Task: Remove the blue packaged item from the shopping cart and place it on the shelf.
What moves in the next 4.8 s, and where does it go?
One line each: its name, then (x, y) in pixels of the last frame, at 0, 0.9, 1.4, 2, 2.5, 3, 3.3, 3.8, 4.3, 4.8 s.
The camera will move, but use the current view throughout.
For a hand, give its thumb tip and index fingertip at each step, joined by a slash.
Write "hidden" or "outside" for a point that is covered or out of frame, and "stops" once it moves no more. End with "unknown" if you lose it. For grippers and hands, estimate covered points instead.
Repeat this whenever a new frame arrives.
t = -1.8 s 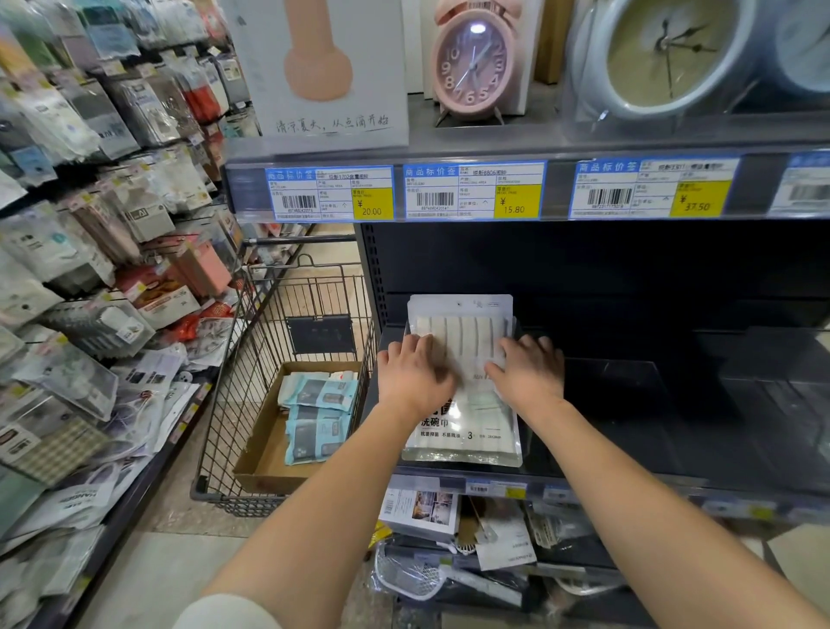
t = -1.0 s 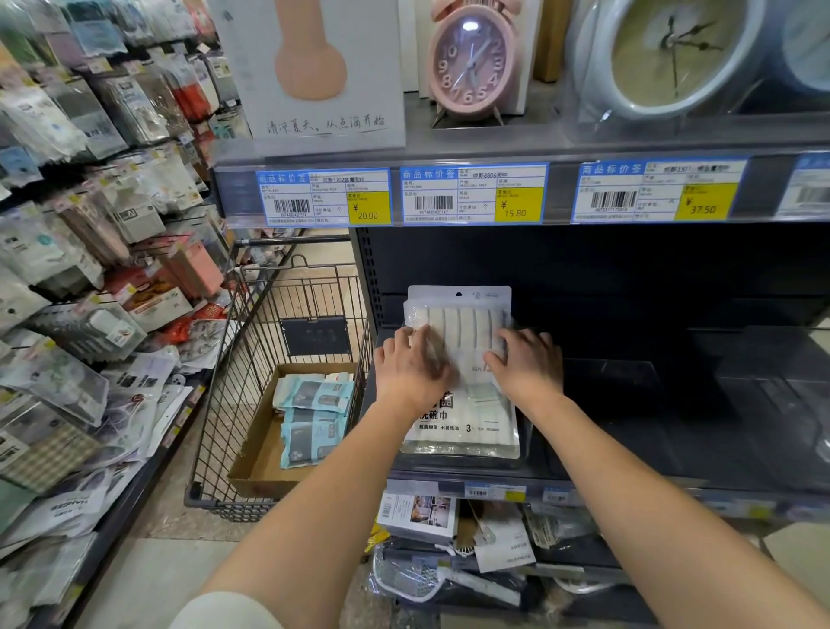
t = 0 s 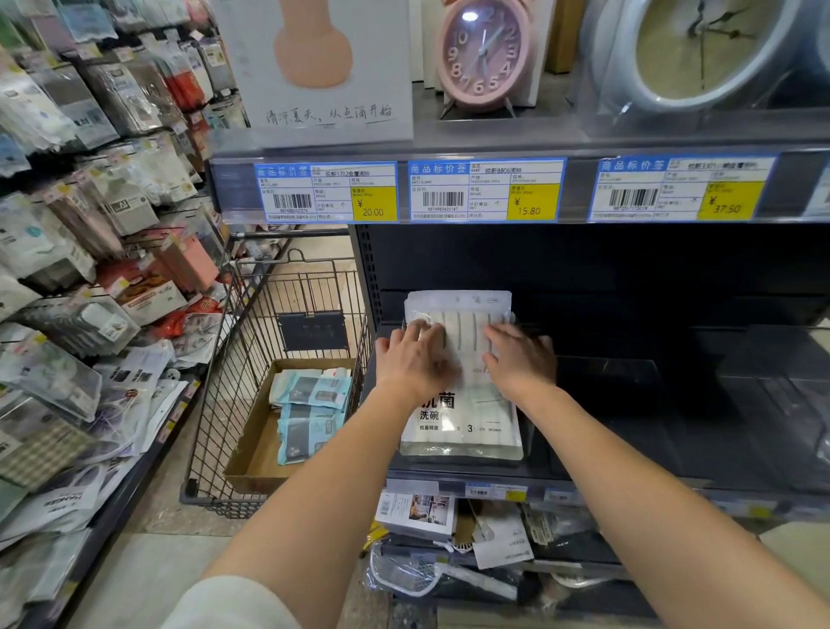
left hand: (454, 361)/(440, 332) (457, 372)/(440, 347) (450, 355)/(438, 327) (405, 351)/(390, 321) (128, 436)/(115, 428) outside outside (24, 349)/(27, 346) (151, 303)/(164, 300) (232, 330)/(246, 329)
right hand: (490, 346)/(488, 320) (487, 355)/(483, 333) (491, 347)/(495, 331) (449, 340)/(446, 315) (180, 417)/(187, 399) outside (6, 433)/(4, 430) (77, 343)/(91, 338) (184, 324)/(195, 326) (239, 379)/(256, 383)

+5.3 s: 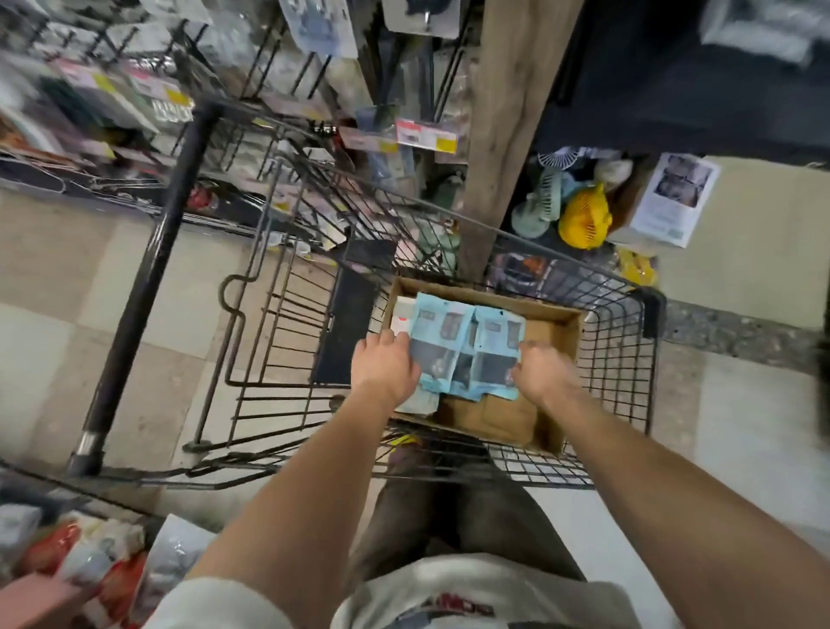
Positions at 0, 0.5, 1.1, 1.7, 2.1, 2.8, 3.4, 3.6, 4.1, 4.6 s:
light blue packet with dark window: (438, 342) (438, 342) (436, 339) (432, 337) (463, 330) (744, 368) outside outside outside outside
light blue packet with dark window: (497, 353) (497, 353) (496, 350) (509, 355) (566, 358) outside outside outside outside outside
left hand: (414, 357)/(402, 341) (430, 343)/(413, 331) (446, 349)/(416, 326) (423, 334)/(418, 326) (449, 325)/(454, 314) (726, 355)/(712, 323) outside outside outside outside
right hand: (514, 365)/(520, 352) (511, 362)/(518, 358) (495, 355)/(515, 351) (512, 358)/(527, 352) (572, 372)/(583, 359) outside outside outside outside outside

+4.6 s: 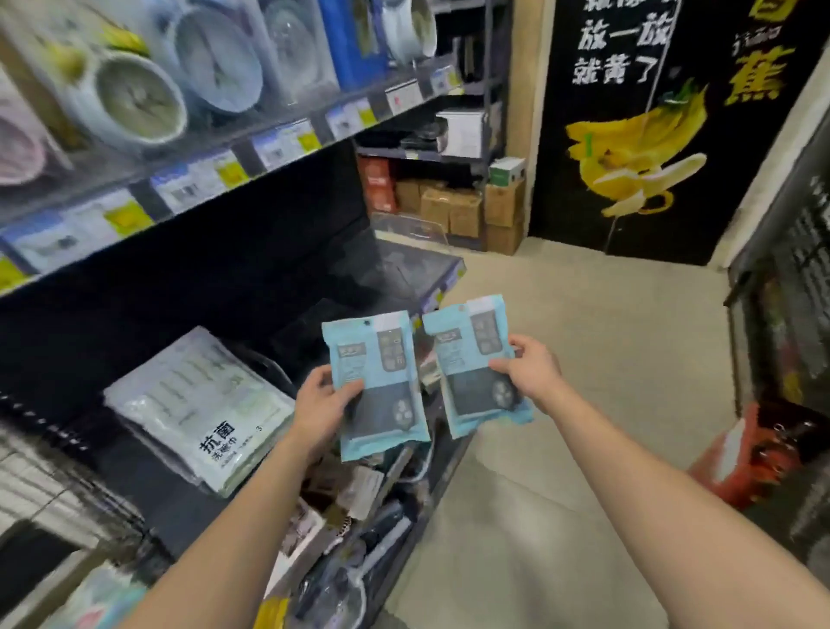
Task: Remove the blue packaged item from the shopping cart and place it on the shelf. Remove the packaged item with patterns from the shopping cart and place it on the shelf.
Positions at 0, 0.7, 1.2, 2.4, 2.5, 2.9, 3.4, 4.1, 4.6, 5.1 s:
light blue packet with dark window: (376, 384) (296, 330) (285, 325) (331, 327) stops
light blue packet with dark window: (477, 364) (346, 298) (340, 320) (362, 342) (362, 342) hidden hidden hidden hidden hidden
left hand: (362, 383)/(345, 375) (281, 325)/(263, 325) (277, 325)/(262, 327) (303, 317)/(284, 324) (291, 313)/(271, 319) (185, 448)/(153, 459) outside unknown
right hand: (488, 368)/(498, 349) (351, 299)/(357, 290) (337, 318)/(338, 316) (334, 299)/(331, 295) (321, 302)/(312, 297) (208, 398)/(175, 400) outside outside outside outside

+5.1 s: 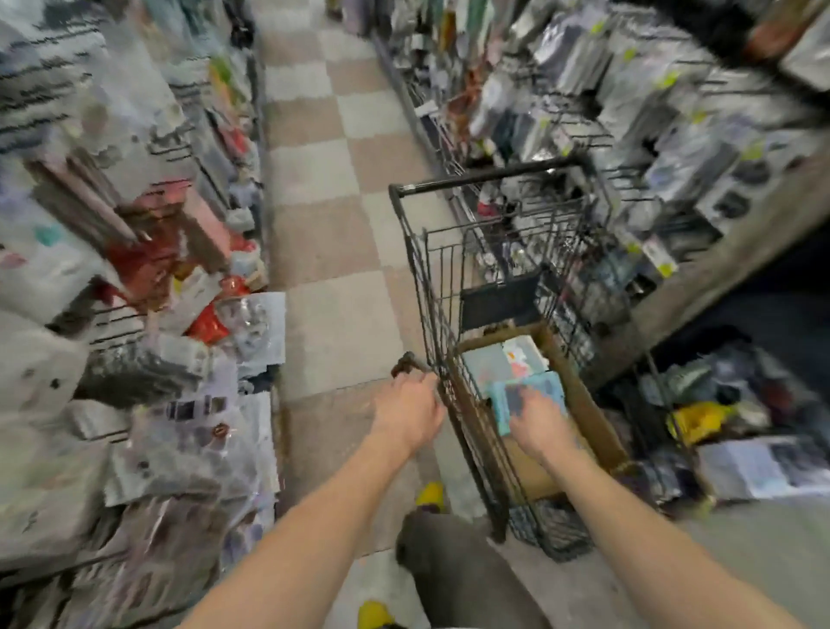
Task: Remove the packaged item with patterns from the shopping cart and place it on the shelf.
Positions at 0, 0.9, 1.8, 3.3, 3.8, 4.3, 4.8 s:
light blue packet with dark window: (525, 399) (525, 399) (535, 397) (554, 356) (670, 423) outside outside
light blue packet with dark window: hidden hidden hidden (567, 427) (701, 541) outside outside
left hand: (438, 400)/(431, 384) (532, 355)/(531, 346) (526, 396)/(528, 382) (544, 347)/(549, 342) (656, 405)/(667, 399) outside outside
right hand: (513, 417)/(517, 409) (569, 395)/(575, 400) (528, 427)/(535, 432) (570, 425)/(580, 433) (709, 537)/(739, 568) outside outside

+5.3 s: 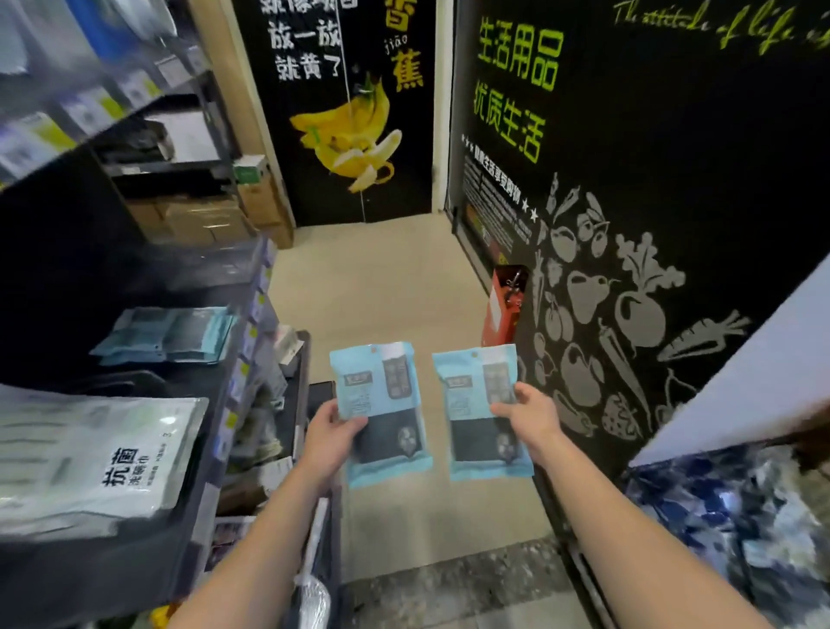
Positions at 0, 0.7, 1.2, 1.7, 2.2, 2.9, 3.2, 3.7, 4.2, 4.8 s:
light blue packet with dark window: (380, 412) (263, 320) (179, 307) (143, 311) (152, 295) (170, 300) (169, 296) hidden hidden hidden
light blue packet with dark window: (482, 411) (330, 284) (234, 267) (183, 282) (213, 301) (213, 301) hidden hidden hidden hidden
left hand: (363, 423)/(355, 408) (251, 333)/(236, 333) (166, 323)/(146, 329) (132, 331)/(118, 334) (146, 310)/(126, 331) (120, 304)/(101, 322) (121, 330)/(87, 347) (310, 531)/(305, 593) outside unknown
right hand: (491, 411)/(494, 394) (329, 287)/(330, 277) (231, 276)/(221, 269) (159, 305)/(164, 307) (145, 278)/(159, 289) (142, 287)/(117, 280) (124, 326)/(87, 329) (267, 519)/(240, 566) outside outside

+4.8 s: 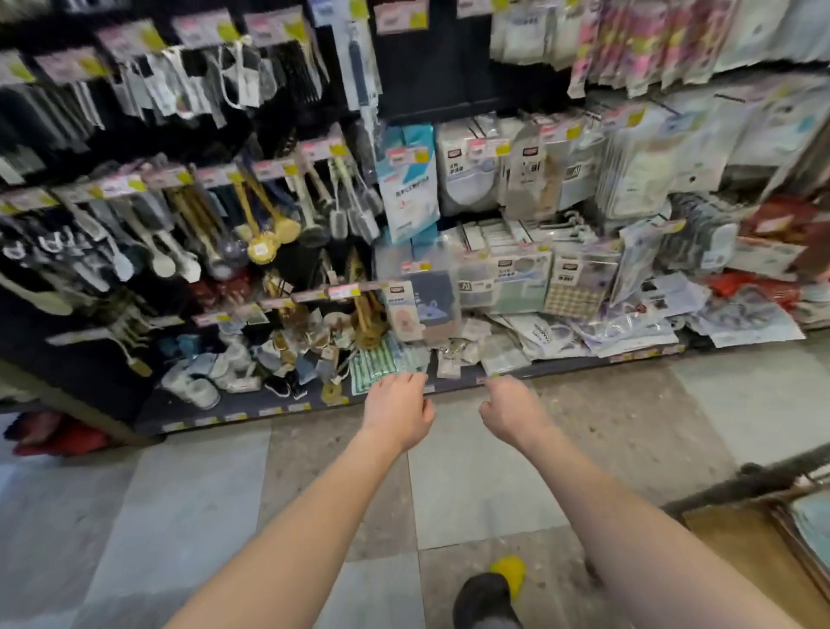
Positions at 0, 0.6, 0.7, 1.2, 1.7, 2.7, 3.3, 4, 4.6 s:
pale blue towel with patterned band: (814, 525) (814, 525) (814, 525) (814, 525) (814, 525) (814, 525) outside (792, 579) (789, 593)
left hand: (430, 399)/(423, 382) (618, 282)/(612, 278) (656, 275)/(649, 274) outside outside outside outside outside outside
right hand: (490, 406)/(488, 394) (679, 314)/(680, 315) (716, 309)/(720, 313) outside outside outside outside outside outside

